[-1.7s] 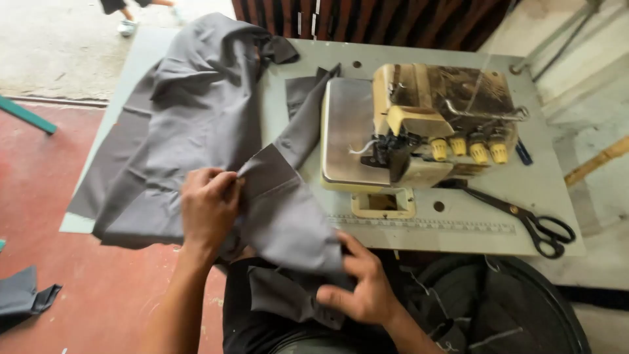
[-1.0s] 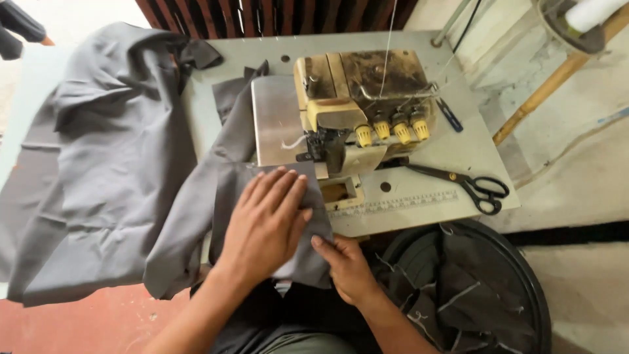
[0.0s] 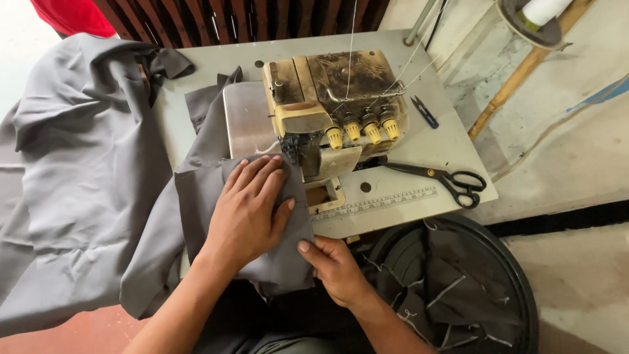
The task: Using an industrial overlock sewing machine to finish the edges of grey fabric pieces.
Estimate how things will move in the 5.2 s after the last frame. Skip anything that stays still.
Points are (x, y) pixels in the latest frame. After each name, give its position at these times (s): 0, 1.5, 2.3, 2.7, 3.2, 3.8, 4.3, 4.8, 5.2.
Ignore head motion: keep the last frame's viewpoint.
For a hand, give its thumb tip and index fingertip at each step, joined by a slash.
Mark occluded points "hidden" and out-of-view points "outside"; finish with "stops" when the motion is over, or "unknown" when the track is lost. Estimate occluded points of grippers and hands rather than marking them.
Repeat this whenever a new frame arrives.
grey fabric piece: (251, 221) (249, 188) (241, 185) (242, 194) (241, 193) (244, 197) (236, 181) (233, 173) (234, 170)
left hand: (291, 200)/(284, 173) (280, 184)/(286, 159) (272, 158)/(275, 155) (274, 168)/(277, 151) (275, 179)/(275, 153) (264, 137)/(260, 113) (266, 147)/(266, 125) (271, 174)/(273, 152) (260, 124)/(255, 122)
right hand: (301, 244)/(310, 263) (299, 218)/(303, 240) (291, 227)/(312, 242) (297, 235)/(315, 251) (295, 254)/(321, 267) (295, 238)/(297, 241) (298, 238)/(299, 244) (298, 264)/(304, 272) (298, 226)/(297, 222)

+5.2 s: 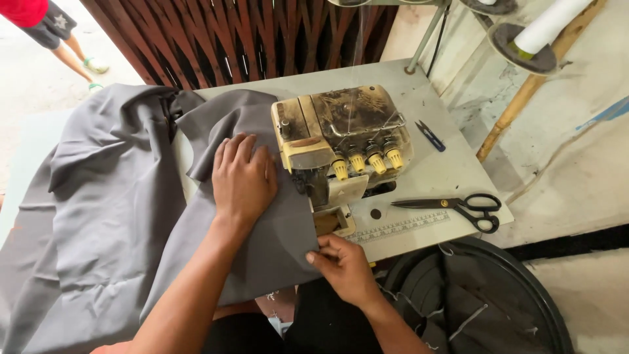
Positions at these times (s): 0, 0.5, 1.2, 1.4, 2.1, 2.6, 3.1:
grey fabric piece: (246, 202) (250, 189) (243, 189) (243, 187) (245, 175) (242, 156) (236, 139)
left hand: (269, 157)/(264, 155) (279, 189)/(281, 170) (279, 194)/(281, 182) (278, 191)/(275, 168) (299, 231)/(292, 207) (303, 223)/(289, 181) (294, 213)/(285, 162)
right hand: (308, 255)/(308, 251) (314, 272)/(314, 254) (313, 268)/(311, 258) (311, 262)/(314, 244) (310, 247)/(307, 241) (313, 224)/(311, 227) (321, 212)/(323, 226)

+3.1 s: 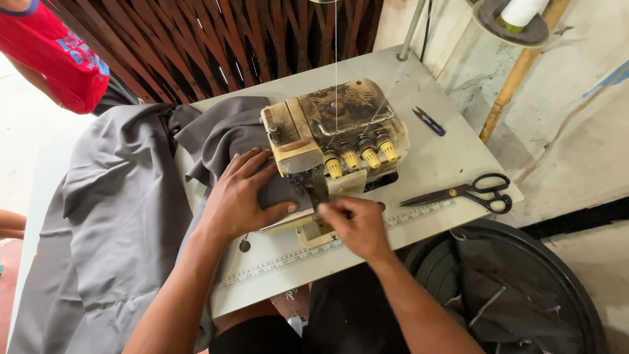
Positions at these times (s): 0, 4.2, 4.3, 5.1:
grey fabric piece: (231, 146) (283, 264) (281, 281) (293, 279)
left hand: (295, 211)/(281, 163) (207, 230)/(196, 207) (239, 247)/(235, 217) (300, 251)/(291, 214)
right hand: (322, 208)/(325, 221) (342, 203)/(341, 202) (316, 214)/(315, 215) (319, 253)/(311, 247)

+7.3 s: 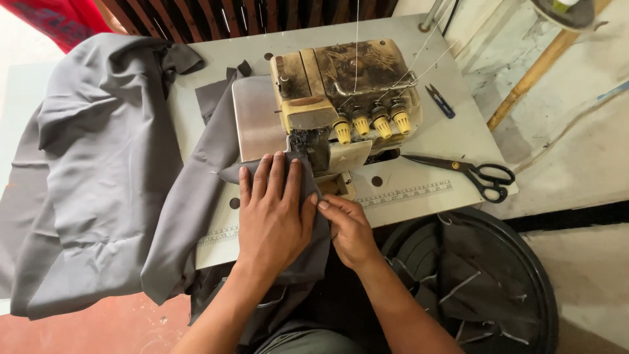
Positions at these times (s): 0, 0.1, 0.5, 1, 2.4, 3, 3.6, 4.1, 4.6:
grey fabric piece: (290, 251) (288, 251) (284, 252) (282, 248) (273, 212) (268, 194) (260, 188) (265, 181) (268, 184)
left hand: (313, 194)/(296, 162) (313, 196)/(296, 163) (312, 198)/(301, 164) (308, 198)/(295, 164) (295, 197)/(288, 174) (241, 250)/(235, 252) (225, 216)/(207, 209) (218, 173)/(210, 157) (258, 253)/(215, 232)
right hand: (321, 204)/(310, 204) (319, 203)/(307, 203) (319, 206)/(309, 204) (315, 204)/(304, 205) (308, 216)/(310, 234) (304, 214)/(328, 234) (305, 210)/(332, 229) (311, 208)/(318, 230) (310, 207)/(328, 228)

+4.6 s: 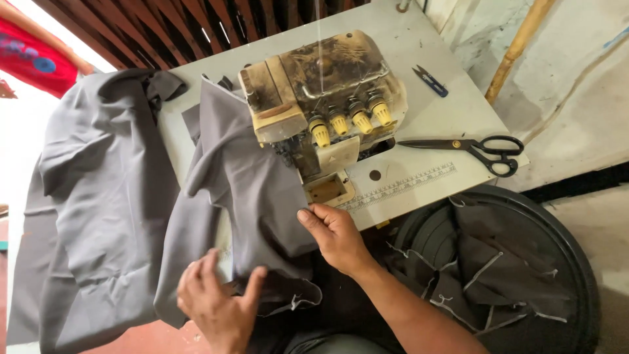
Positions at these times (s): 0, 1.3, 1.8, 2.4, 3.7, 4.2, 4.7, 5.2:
grey fabric piece: (254, 197) (224, 210) (239, 202) (224, 193) (179, 230) (185, 246) (160, 228) (201, 205)
large black tailor scissors: (466, 146) (466, 146) (466, 146) (466, 146) (426, 178) (343, 171) (386, 189) (343, 220)
left hand: (257, 266)/(211, 252) (175, 158)/(151, 144) (210, 147)/(191, 132) (290, 214)/(290, 191) (245, 214)/(238, 191) (251, 223)/(253, 206) (253, 232)/(252, 207) (277, 212)/(277, 184)
right hand: (299, 214)/(321, 232) (300, 213)/(325, 232) (299, 209)/(313, 229) (294, 190)/(287, 198) (361, 185)/(365, 170) (266, 188)/(278, 181) (300, 196)/(316, 198) (300, 240)/(285, 220)

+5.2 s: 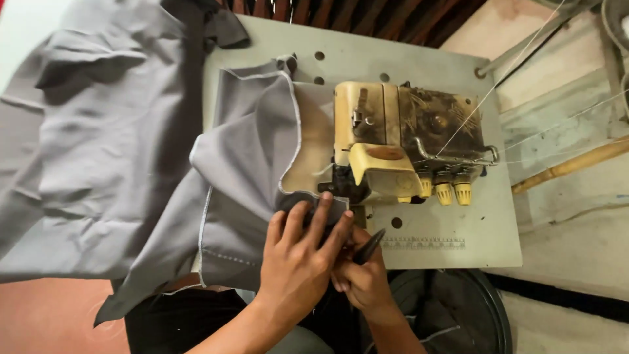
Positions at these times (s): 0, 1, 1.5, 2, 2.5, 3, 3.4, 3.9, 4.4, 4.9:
grey fabric piece: (251, 192) (270, 184) (280, 184) (285, 181) (288, 178) (291, 179) (289, 177) (286, 175) stops
large black tailor scissors: (364, 254) (396, 238) (394, 246) (399, 253) (400, 258) (401, 262) (400, 260) (390, 269) (377, 274) (397, 239)
left hand: (338, 241)/(349, 213) (351, 219)/(356, 192) (358, 238)/(358, 210) (339, 237)/(357, 209) (350, 242)/(356, 215) (338, 237)/(363, 213) (349, 239)/(361, 210) (346, 231)/(363, 209) (343, 233)/(361, 215) (340, 237)/(356, 218)
right hand: (332, 267)/(326, 242) (356, 222)/(349, 231) (356, 229)/(347, 219) (358, 237)/(356, 225) (361, 238)/(362, 225) (361, 235)/(366, 223) (360, 235)/(365, 222) (365, 244)/(361, 231) (353, 248)/(354, 227) (386, 249)/(380, 219)

